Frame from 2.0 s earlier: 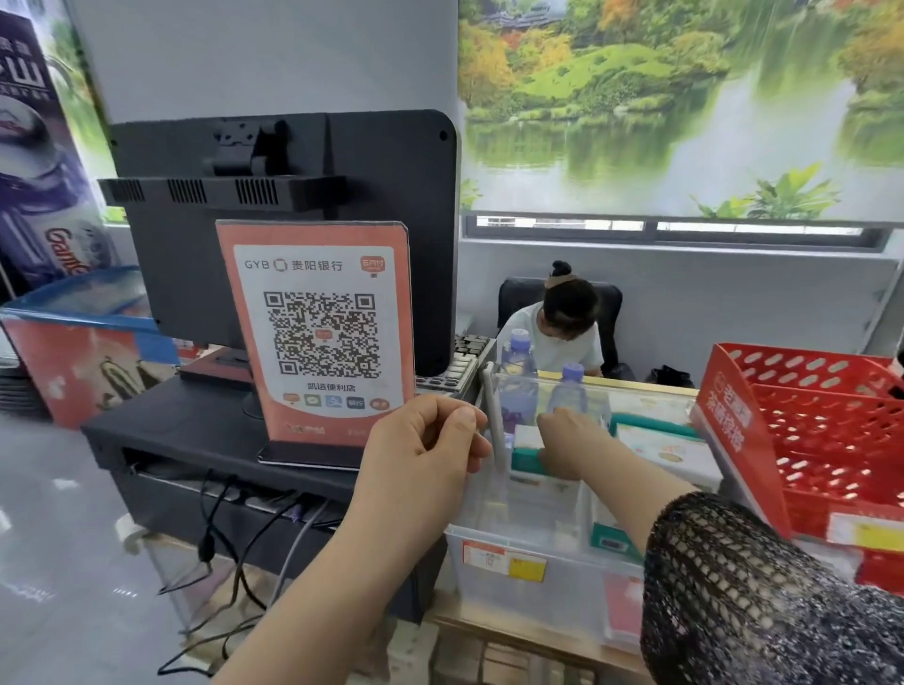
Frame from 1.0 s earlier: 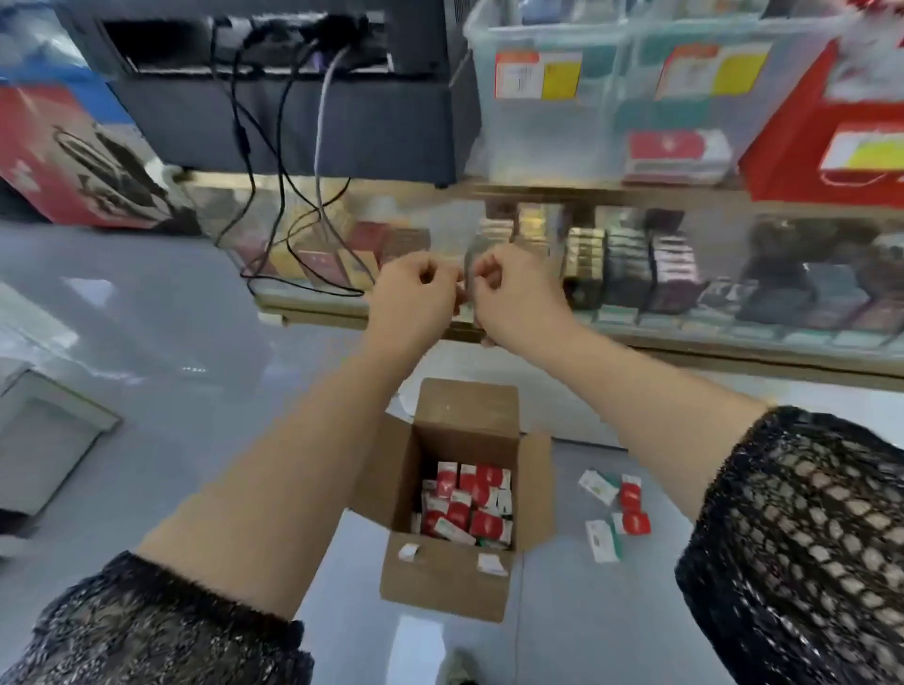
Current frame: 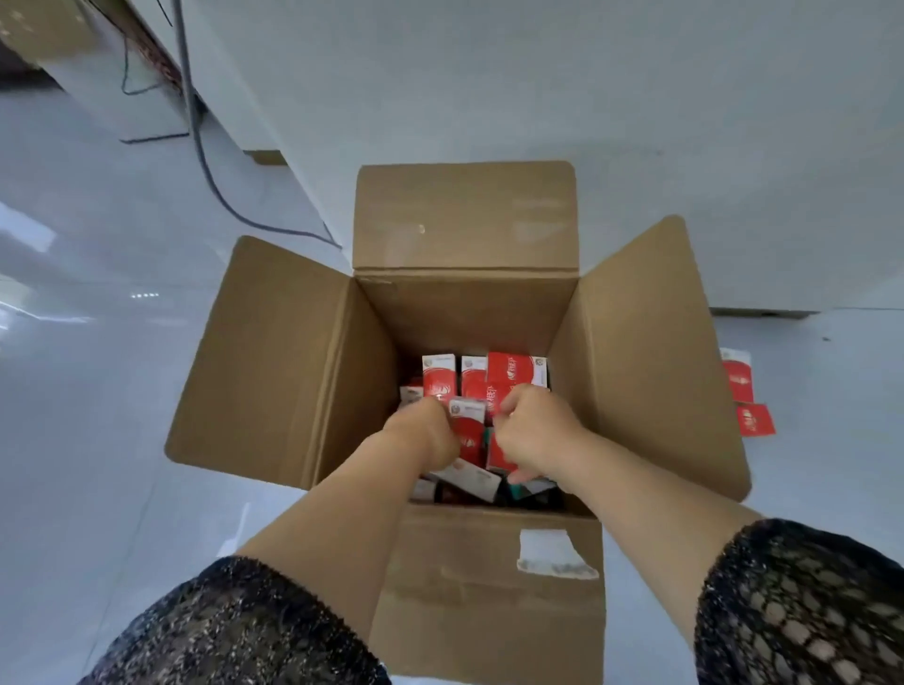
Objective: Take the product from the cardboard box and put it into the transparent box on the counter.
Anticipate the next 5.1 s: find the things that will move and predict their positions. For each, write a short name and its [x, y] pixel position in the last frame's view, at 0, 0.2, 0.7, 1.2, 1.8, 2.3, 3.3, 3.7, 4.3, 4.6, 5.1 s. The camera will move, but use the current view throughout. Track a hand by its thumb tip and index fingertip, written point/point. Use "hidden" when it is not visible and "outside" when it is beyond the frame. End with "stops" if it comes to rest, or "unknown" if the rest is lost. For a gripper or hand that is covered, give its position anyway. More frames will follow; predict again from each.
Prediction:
white and teal product box: [468, 480] [476, 469] [465, 446] hidden hidden hidden hidden hidden hidden hidden hidden
left hand: [447, 437]/[446, 434] [450, 467]/[446, 429] [446, 461]/[445, 455] [306, 219]/[348, 250] unknown
right hand: [495, 420]/[496, 409] [504, 421]/[505, 414] [501, 410]/[503, 401] [478, 206]/[474, 122] unknown

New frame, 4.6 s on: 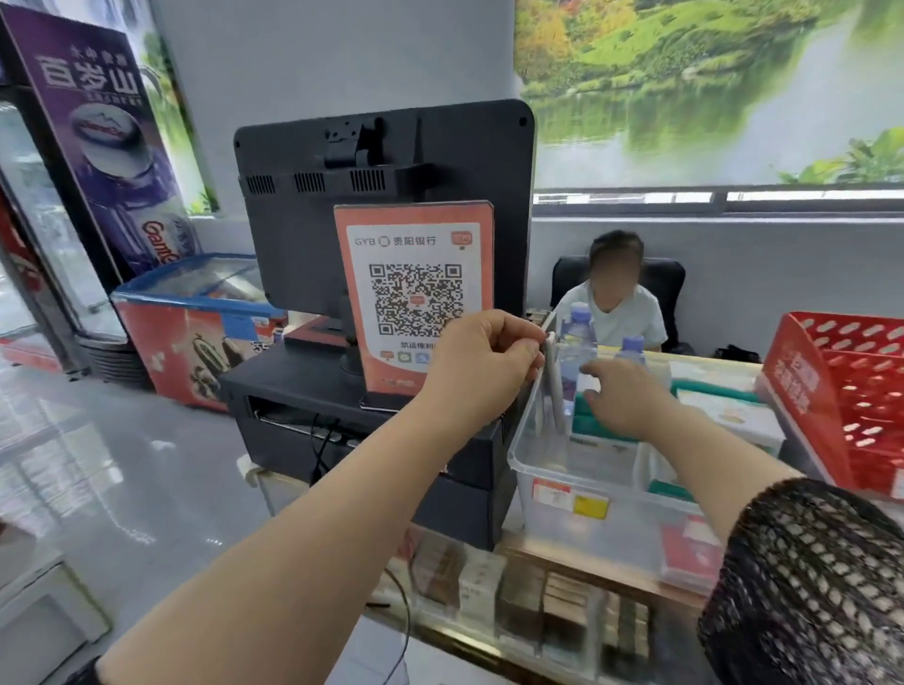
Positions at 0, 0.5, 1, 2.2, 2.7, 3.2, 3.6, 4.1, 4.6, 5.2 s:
white and teal product box: outside outside outside outside outside outside outside [541, 527] [614, 387] [602, 374]
left hand: [530, 341]/[549, 340] [495, 523]/[508, 525] outside outside outside outside outside [502, 430]/[523, 469] [524, 442]/[553, 441] [502, 401]/[527, 404]
right hand: [593, 386]/[585, 370] [539, 508]/[531, 484] outside outside outside outside outside [590, 579]/[576, 491] [625, 400]/[624, 365] [625, 370]/[611, 358]

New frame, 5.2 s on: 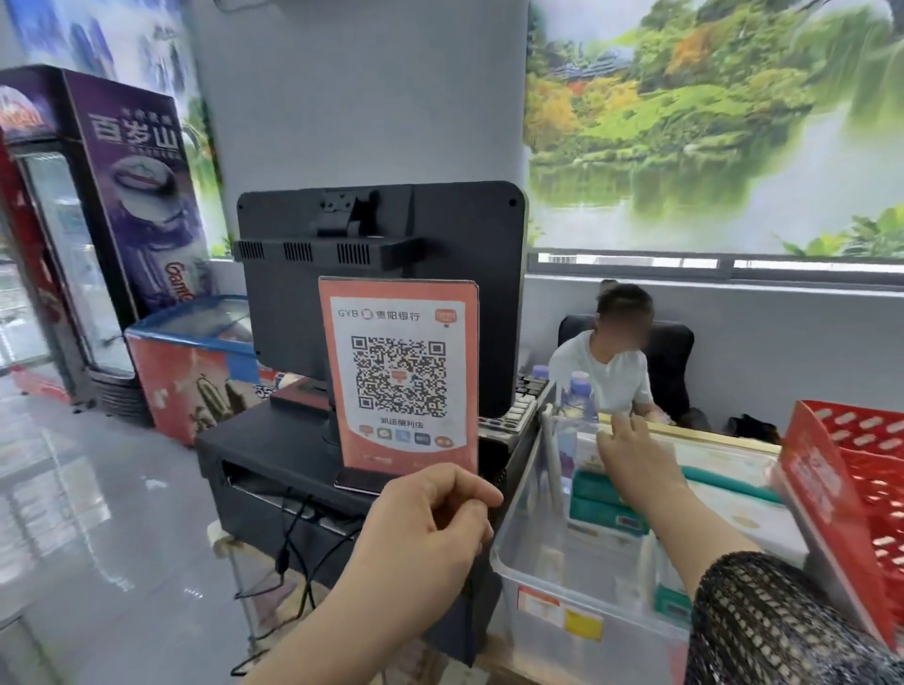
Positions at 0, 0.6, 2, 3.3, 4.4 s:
left hand: [477, 495]/[502, 503] [494, 489]/[520, 494] outside outside outside
right hand: [622, 450]/[607, 434] [611, 462]/[596, 431] outside outside outside

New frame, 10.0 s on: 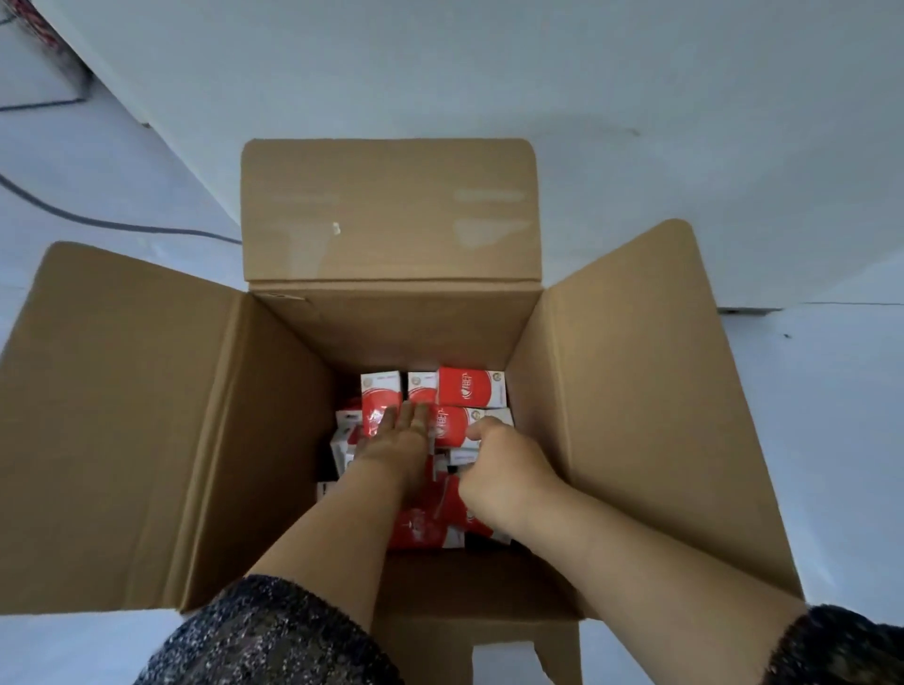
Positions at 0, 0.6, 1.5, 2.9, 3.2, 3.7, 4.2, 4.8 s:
red and white product box: [421, 466] [390, 390] hidden hidden hidden hidden hidden hidden
left hand: [422, 469]/[422, 396] [402, 404]/[377, 370] unknown
right hand: [468, 470]/[464, 427] [449, 439]/[443, 379] unknown

